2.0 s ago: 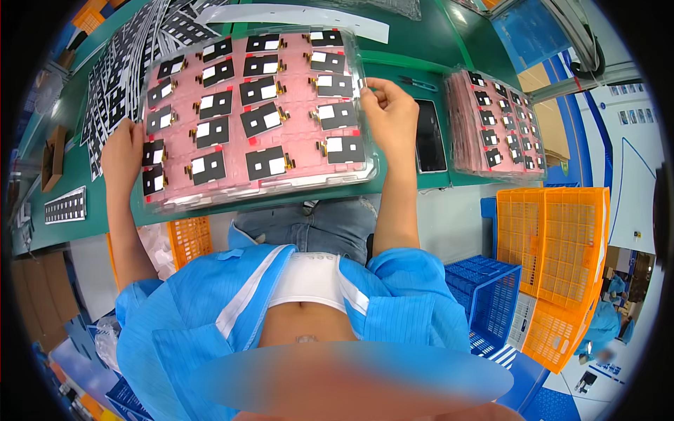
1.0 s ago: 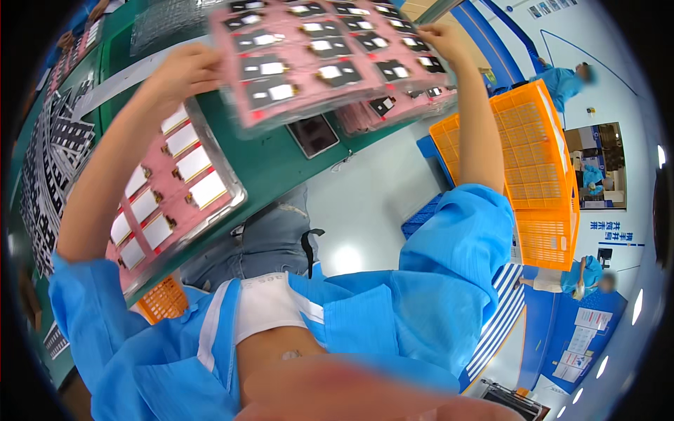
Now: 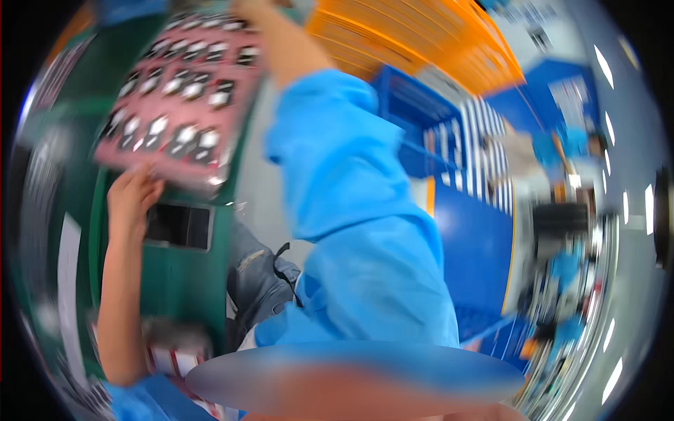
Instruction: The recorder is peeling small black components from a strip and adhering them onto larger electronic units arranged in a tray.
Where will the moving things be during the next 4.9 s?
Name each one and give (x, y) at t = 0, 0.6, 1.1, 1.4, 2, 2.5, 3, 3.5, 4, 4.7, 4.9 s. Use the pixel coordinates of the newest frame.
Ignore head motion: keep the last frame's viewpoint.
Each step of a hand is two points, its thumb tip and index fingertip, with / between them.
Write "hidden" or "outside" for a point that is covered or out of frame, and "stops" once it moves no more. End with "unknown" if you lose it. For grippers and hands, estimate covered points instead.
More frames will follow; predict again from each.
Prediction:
pink tray of units with black film: (184, 95) (200, 77) stops
white strip of black film components: hidden hidden hidden hidden hidden hidden outside (53, 305) (71, 255) (80, 257) (79, 252)
left hand: (150, 151)/(155, 162) (146, 133)/(146, 151) (66, 302)/(75, 303) outside outside outside outside (48, 302)/(51, 298) (60, 275)/(73, 286) (89, 299)/(73, 285) (79, 303)/(71, 295)
right hand: outside outside (185, 163)/(178, 149) (173, 247)/(163, 246) (85, 230)/(88, 221) (79, 161)/(73, 142) (109, 188)/(96, 168) (50, 271)/(54, 265) (80, 218)/(75, 189) (101, 215)/(93, 193) (88, 201)/(89, 194)

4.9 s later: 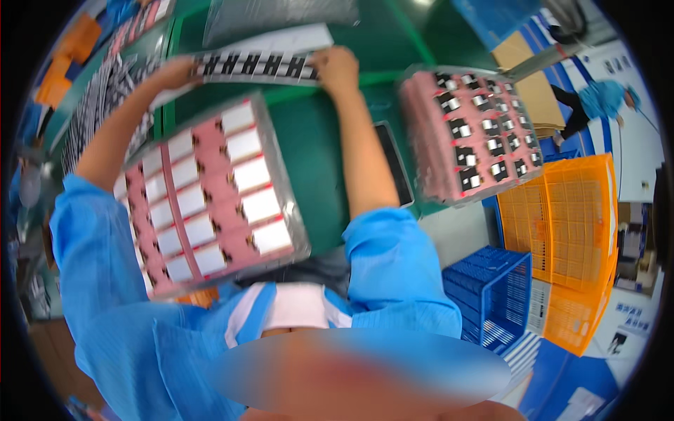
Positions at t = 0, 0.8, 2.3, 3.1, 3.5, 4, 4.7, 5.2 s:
white strip of black film components: (244, 66) (260, 80) (228, 75) hidden hidden hidden hidden hidden
black adhesive film piece: (314, 69) (316, 67) (340, 175) (255, 268) (256, 256) (256, 256) (255, 253) (260, 251)
left hand: (198, 83)/(199, 71) (300, 82)/(312, 63) (210, 92)/(211, 82) (261, 259)/(249, 229) (271, 255)/(259, 228) (268, 256)/(258, 226) (265, 255)/(257, 226) (263, 255)/(256, 226)
right hand: (310, 60)/(315, 58) (323, 74)/(323, 63) (377, 158)/(380, 148) (298, 223)/(299, 209) (294, 220)/(301, 213) (292, 223)/(298, 216) (290, 222)/(295, 214) (285, 227)/(293, 217)

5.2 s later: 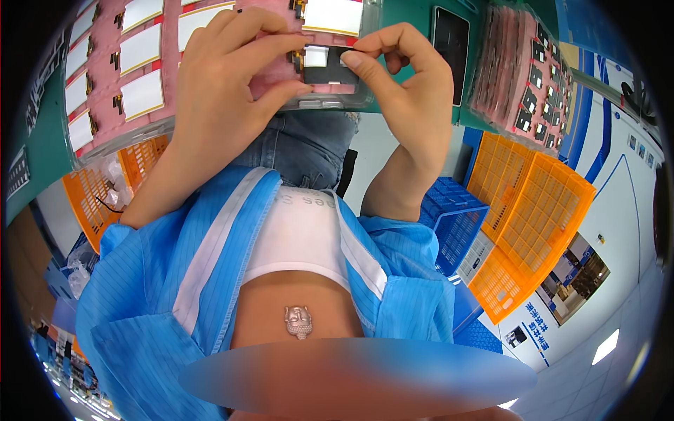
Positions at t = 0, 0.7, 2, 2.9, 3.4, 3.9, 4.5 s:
black adhesive film piece: hidden hidden outside (458, 1) (359, 22) (341, 19) (334, 19)
left hand: (284, 86)/(302, 39) (292, 84)/(305, 39) outside outside (271, 35)/outside (285, 37)/outside (293, 44)/outside
right hand: (342, 57)/(358, 49) (336, 64)/(359, 53) outside (461, 9)/(470, 9) (375, 12)/(376, 7) (359, 8)/(360, 3) (352, 9)/(354, 8)

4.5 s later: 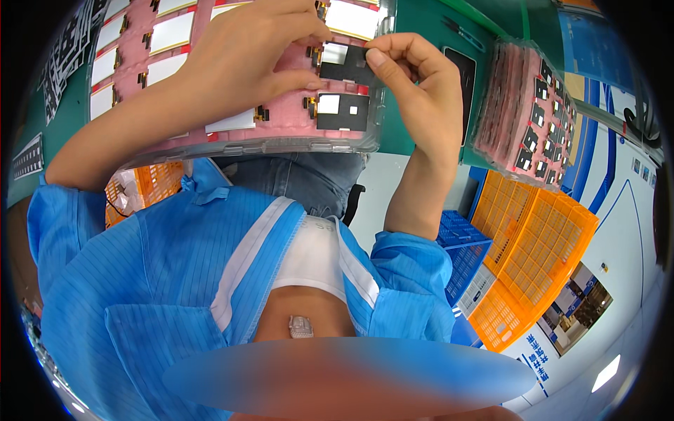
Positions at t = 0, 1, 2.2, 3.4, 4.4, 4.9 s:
black adhesive film piece: hidden hidden outside outside (355, 19) (352, 22)
left hand: (310, 87)/(318, 41) (307, 84)/(317, 40) outside outside (306, 35)/outside (306, 38)/(313, 2)
right hand: (366, 55)/(367, 52) (358, 56)/(363, 47) outside outside (380, 10)/(380, 7) (374, 12)/(376, 11)

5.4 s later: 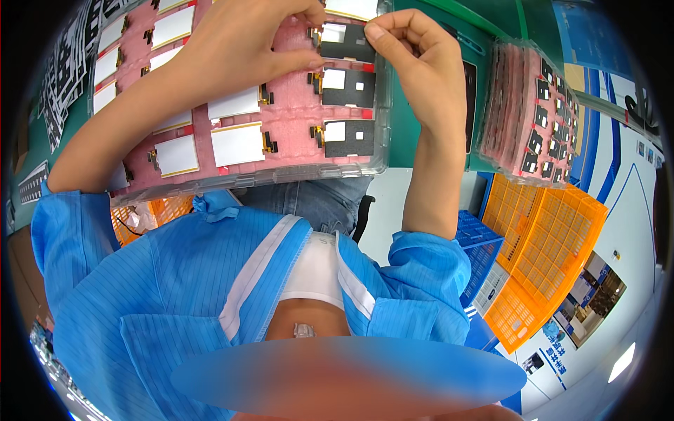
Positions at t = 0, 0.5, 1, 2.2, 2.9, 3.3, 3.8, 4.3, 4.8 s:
left hand: (305, 65)/(311, 25) (305, 62)/(311, 24) (304, 59)/(310, 23) outside outside outside (309, 20)/outside (314, 24)/outside (315, 25)/outside
right hand: (364, 34)/(369, 26) (361, 32)/(366, 37) (362, 24)/(380, 17) outside outside (446, 10)/(450, 6) outside outside outside

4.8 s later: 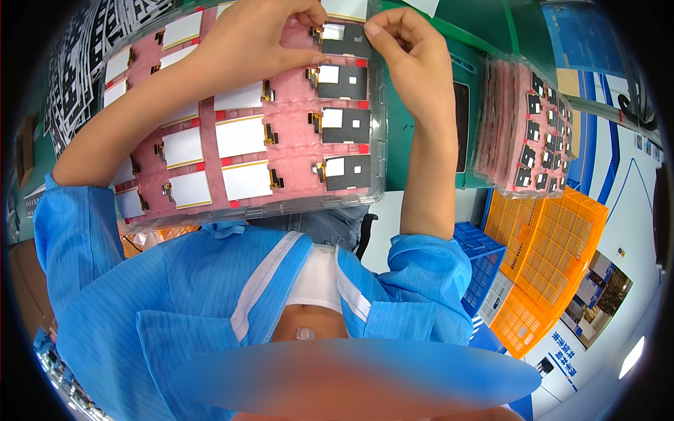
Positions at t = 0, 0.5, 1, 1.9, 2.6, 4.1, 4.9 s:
left hand: (312, 59)/(310, 27) (318, 70)/(322, 28) (311, 57)/(307, 27) (313, 59)/(311, 26) (320, 69)/(325, 28) (308, 57)/(306, 29) unknown
right hand: (366, 25)/(368, 27) (364, 29)/(368, 32) (364, 32)/(371, 33) (370, 23)/(371, 24) (364, 29)/(368, 33) (382, 23)/(383, 26) (363, 27)/(366, 33)

